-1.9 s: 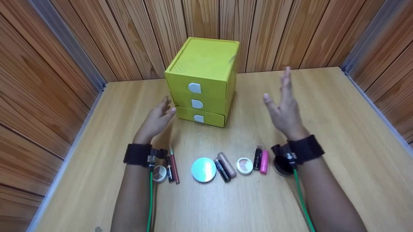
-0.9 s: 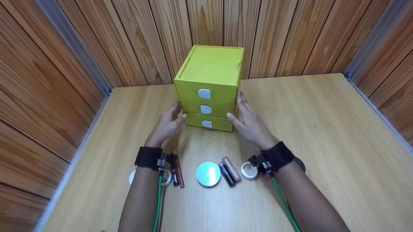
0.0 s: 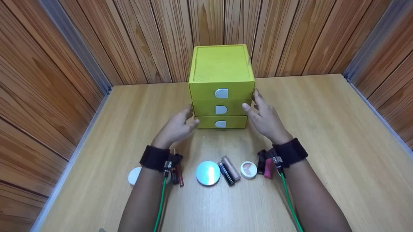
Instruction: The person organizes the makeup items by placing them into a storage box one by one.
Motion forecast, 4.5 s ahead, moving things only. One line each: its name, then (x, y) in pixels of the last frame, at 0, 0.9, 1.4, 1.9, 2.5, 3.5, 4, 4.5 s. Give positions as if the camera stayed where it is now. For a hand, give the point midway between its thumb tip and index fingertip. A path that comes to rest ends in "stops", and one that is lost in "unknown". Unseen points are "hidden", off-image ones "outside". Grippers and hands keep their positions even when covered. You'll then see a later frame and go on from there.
yellow drawer with white handle: (221, 92) (221, 92) (223, 92) (223, 92) (223, 92) (223, 92) (222, 92) (222, 101)
left hand: (198, 112) (199, 114) (200, 113) (200, 118) (199, 143) (195, 102) (200, 104) (199, 107)
right hand: (252, 95) (253, 95) (255, 95) (258, 91) (245, 99) (233, 92) (228, 93) (229, 109)

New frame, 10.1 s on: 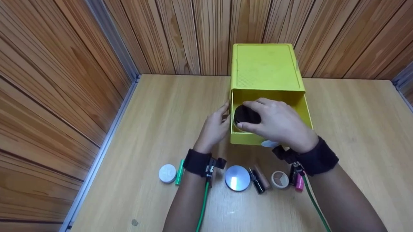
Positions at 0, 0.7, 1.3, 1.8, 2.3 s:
round glossy black powder jar: (248, 117) (246, 120) (245, 125) stops

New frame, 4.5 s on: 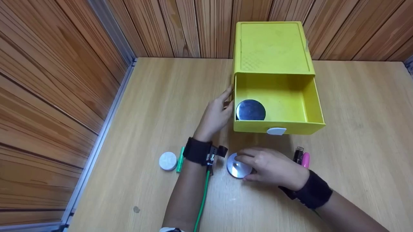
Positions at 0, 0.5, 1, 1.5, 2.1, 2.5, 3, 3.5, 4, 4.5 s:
round iridescent silver compact: (239, 166) (239, 166) (239, 166) (240, 166) (239, 166) (239, 166) (241, 167) (245, 168) (247, 171) (251, 170)

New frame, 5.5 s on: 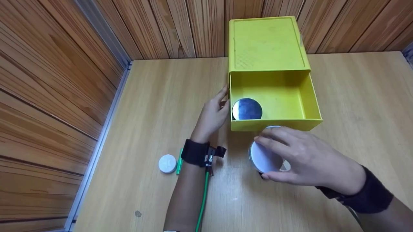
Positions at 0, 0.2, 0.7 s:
round iridescent silver compact: (266, 155) (270, 150) (281, 133)
right hand: (262, 159) (267, 151) (279, 134)

